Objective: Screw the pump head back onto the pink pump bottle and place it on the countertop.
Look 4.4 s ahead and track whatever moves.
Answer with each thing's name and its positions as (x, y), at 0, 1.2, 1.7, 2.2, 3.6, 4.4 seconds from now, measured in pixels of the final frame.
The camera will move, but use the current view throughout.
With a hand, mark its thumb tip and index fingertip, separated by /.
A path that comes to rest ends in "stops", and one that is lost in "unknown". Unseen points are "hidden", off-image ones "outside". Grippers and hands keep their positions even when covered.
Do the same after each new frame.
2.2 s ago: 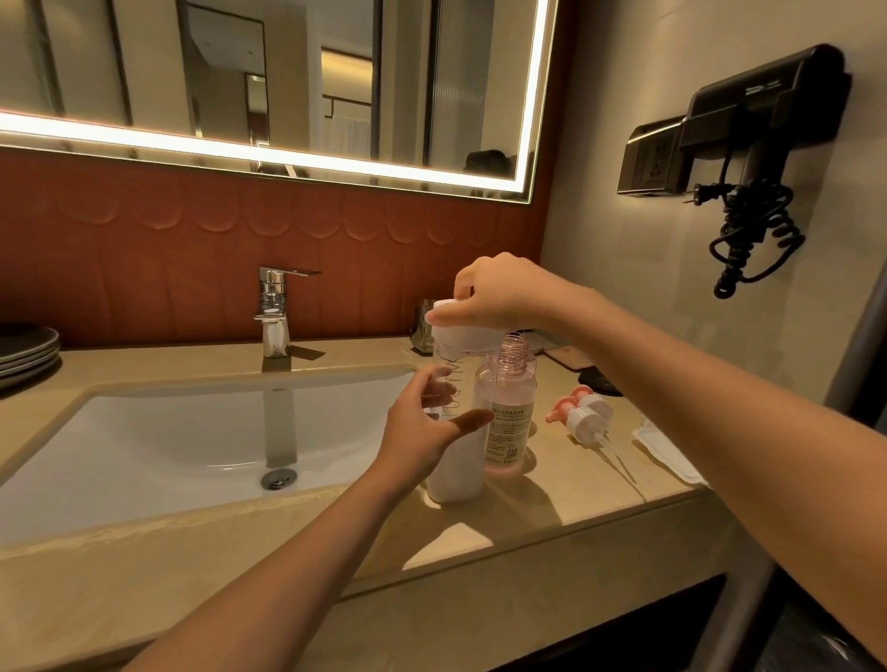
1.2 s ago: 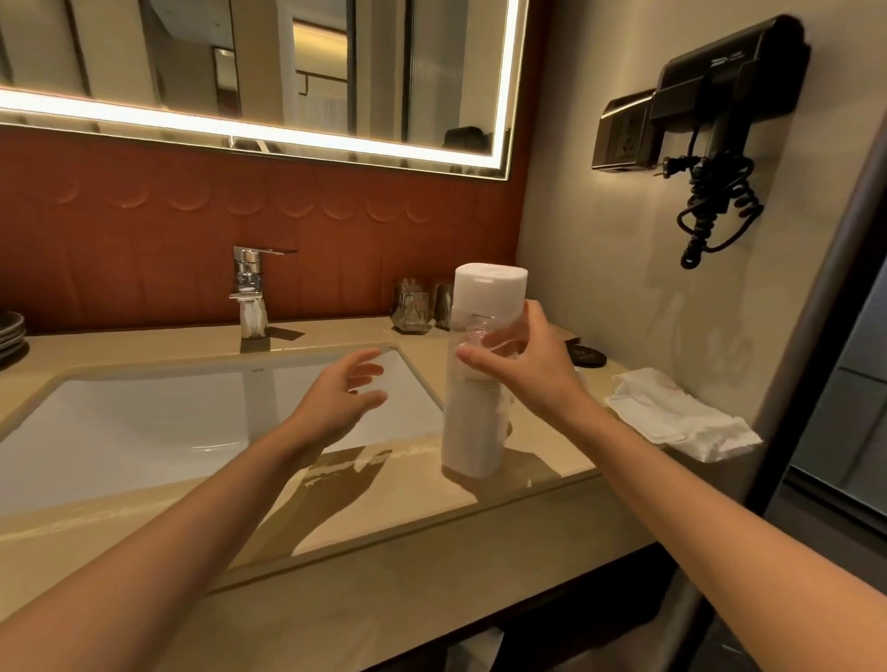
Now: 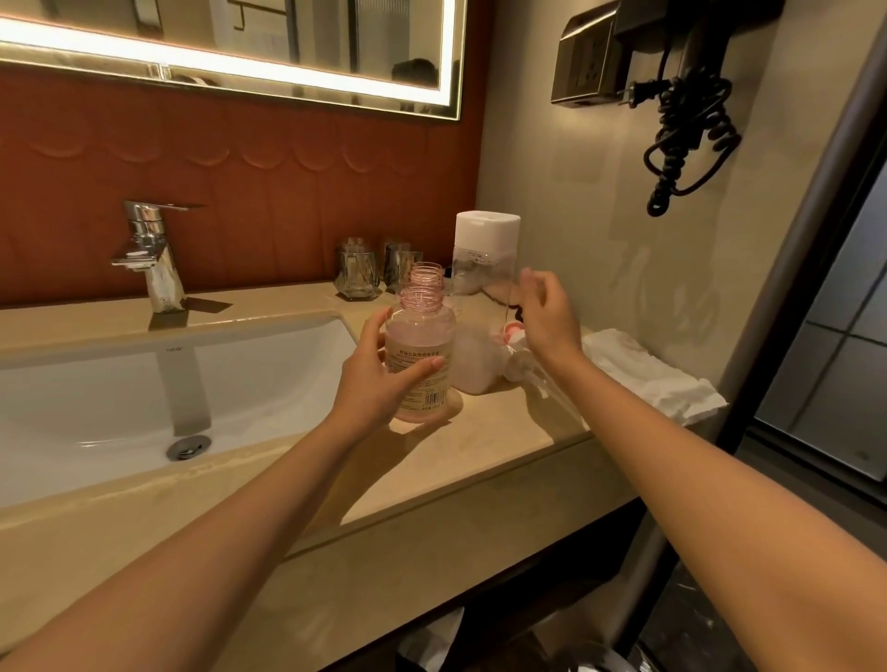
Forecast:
pink pump bottle: (420, 360) (433, 369) (424, 378) stops
pink and white pump head: (518, 337) (519, 192) (471, 140) (423, 273) (424, 300) (421, 302)
left hand: (438, 354)/(395, 300) (453, 372)/(412, 309) (446, 379)/(410, 309) (443, 378)/(413, 320) stops
right hand: (521, 269)/(518, 279) (523, 180)/(538, 186) (471, 136)/(501, 123) (423, 279)/(443, 248) (405, 296)/(433, 275) (418, 293)/(421, 275)

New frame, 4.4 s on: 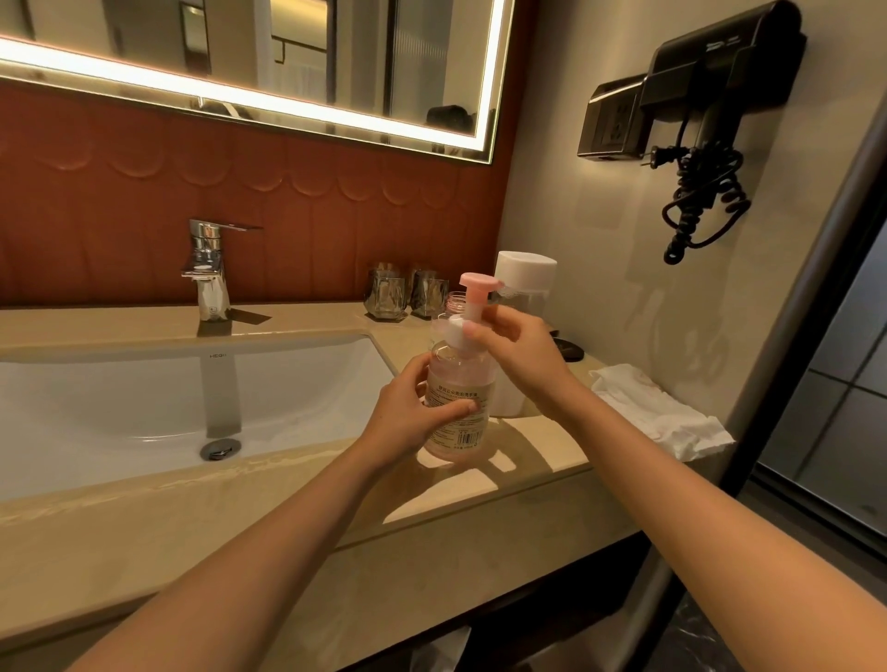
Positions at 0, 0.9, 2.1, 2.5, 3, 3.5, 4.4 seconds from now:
pink pump bottle: (459, 399) (459, 399) (457, 400) (460, 400) (462, 399) (492, 392) (495, 370)
pink and white pump head: (467, 328) (470, 329) (470, 333) (473, 332) (472, 331) (506, 328) (505, 316)
pink pump bottle: (443, 328) (443, 328) (443, 328) (443, 328) (443, 328) (443, 328) (466, 344)
left hand: (475, 397)/(448, 347) (474, 398)/(448, 347) (469, 407)/(453, 349) (466, 415)/(447, 350) (468, 411)/(446, 349) (500, 400)/(478, 343) (467, 321)/(434, 291)
right hand: (462, 320)/(463, 304) (452, 328)/(466, 305) (447, 328)/(466, 314) (449, 307)/(465, 294) (457, 324)/(468, 304) (473, 327)/(503, 313) (540, 359)/(556, 347)

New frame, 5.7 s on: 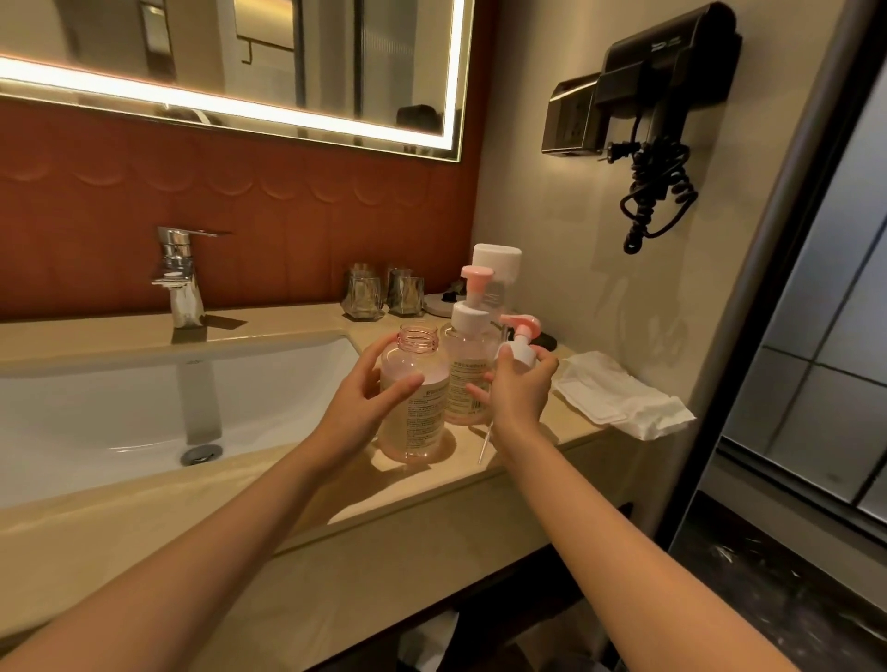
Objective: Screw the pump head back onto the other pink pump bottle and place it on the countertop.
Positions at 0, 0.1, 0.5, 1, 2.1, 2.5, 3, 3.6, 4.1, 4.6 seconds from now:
pink pump bottle: (413, 398) (413, 397) (417, 385) (415, 377) (409, 386) stops
pink and white pump head: (517, 356) (507, 349) (500, 272) (462, 219) (433, 307) (430, 312) (425, 328) stops
left hand: (425, 370)/(405, 324) (423, 371)/(402, 324) (429, 372)/(410, 324) (436, 367)/(411, 321) (433, 396)/(409, 343) stops
right hand: (505, 347)/(528, 341) (494, 340)/(518, 332) (489, 264)/(515, 254) (448, 213)/(479, 195) (415, 308)/(448, 278) (410, 316)/(443, 287) (433, 311)/(435, 292) (417, 317)/(418, 301) (420, 315)/(417, 301) (409, 326)/(422, 299)

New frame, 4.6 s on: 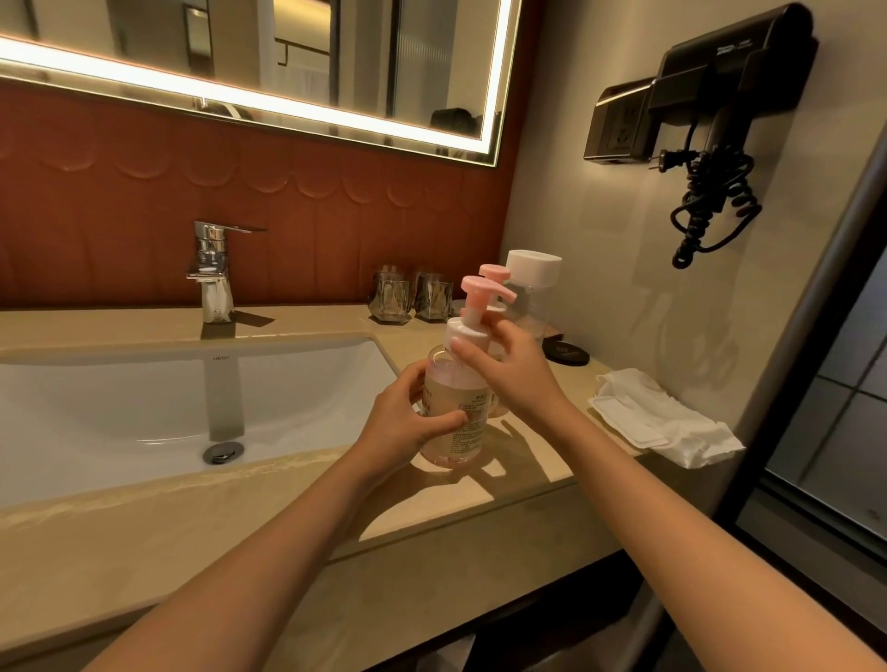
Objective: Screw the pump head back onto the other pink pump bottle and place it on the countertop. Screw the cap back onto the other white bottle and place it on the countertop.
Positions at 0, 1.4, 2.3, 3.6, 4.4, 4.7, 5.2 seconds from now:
pink pump bottle: (456, 406) (456, 406) (456, 406) (456, 406) (458, 406) (464, 399) (477, 400)
pink and white pump head: (467, 335) (468, 334) (466, 335) (466, 337) (466, 338) (473, 334) (496, 324)
left hand: (465, 413)/(447, 358) (465, 412)/(447, 357) (465, 413)/(447, 359) (466, 413)/(447, 360) (474, 413)/(446, 358) (479, 406)/(453, 356) (441, 387)/(407, 331)
right hand: (449, 335)/(462, 307) (453, 336)/(457, 300) (437, 332)/(464, 295) (439, 334)/(473, 312) (466, 326)/(474, 326) (463, 319)/(490, 323) (453, 315)/(455, 322)

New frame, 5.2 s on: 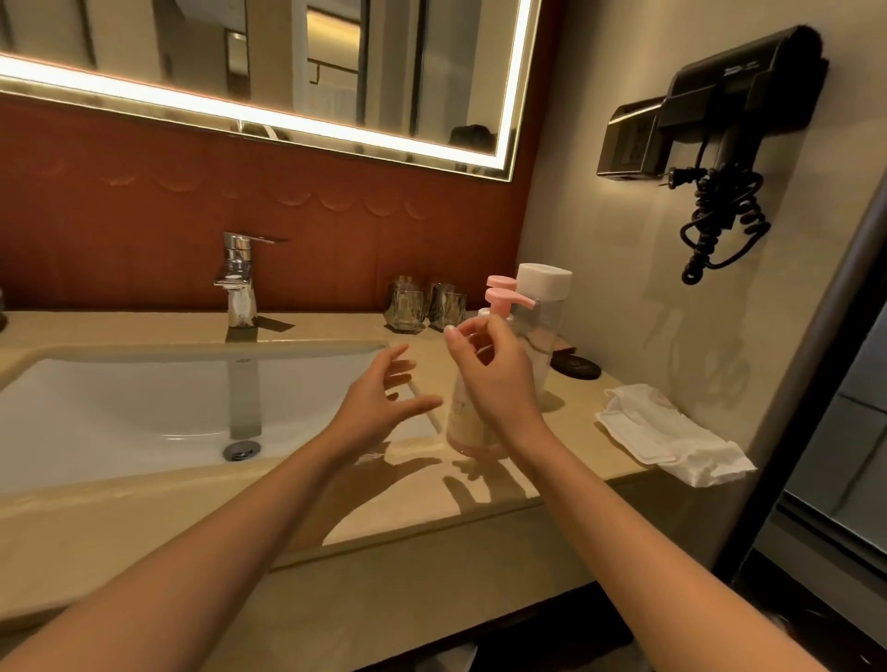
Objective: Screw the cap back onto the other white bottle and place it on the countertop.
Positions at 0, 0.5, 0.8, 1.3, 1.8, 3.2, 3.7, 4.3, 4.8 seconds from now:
left hand: (440, 392)/(411, 338) outside outside outside outside outside outside outside outside
right hand: (451, 323)/(453, 330) outside outside outside outside outside outside outside outside

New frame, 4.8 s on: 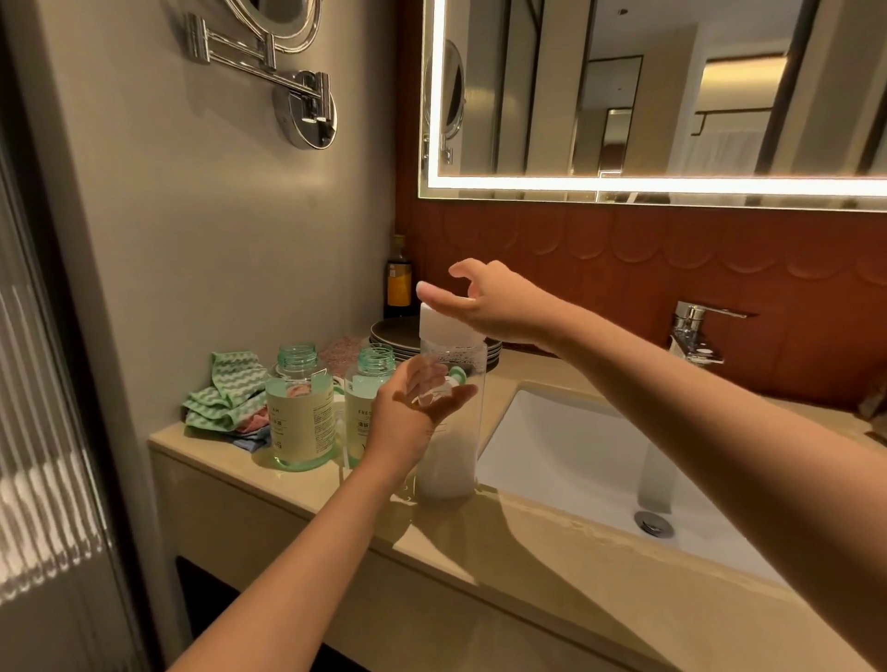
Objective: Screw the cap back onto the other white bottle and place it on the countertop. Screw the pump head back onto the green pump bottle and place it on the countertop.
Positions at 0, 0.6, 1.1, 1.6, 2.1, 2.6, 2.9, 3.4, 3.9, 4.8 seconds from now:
tall clear bottle with white liquid: (449, 420) (449, 421) (449, 422) (448, 420) (450, 421) (450, 421) (450, 423) (442, 416) (472, 377) (470, 366)
white bottle cap: (452, 320) (453, 322) (452, 323) (452, 323) (452, 324) (452, 325) (454, 327) (445, 325) (476, 302) (469, 296)
left hand: (474, 385)/(440, 353) (475, 386)/(440, 353) (475, 385)/(439, 353) (474, 385)/(440, 353) (474, 383)/(438, 354) (473, 382)/(434, 353) (476, 414)/(428, 355) (376, 397)/(338, 374) (405, 395)/(351, 366) (403, 394)/(353, 374)
right hand: (413, 290)/(443, 268) (427, 310)/(430, 280) (424, 309)/(434, 289) (415, 322)/(441, 309) (430, 328)/(420, 295) (404, 314)/(454, 304) (465, 302)/(477, 278) (414, 456)/(450, 390) (444, 397)/(484, 357) (422, 410)/(426, 412)

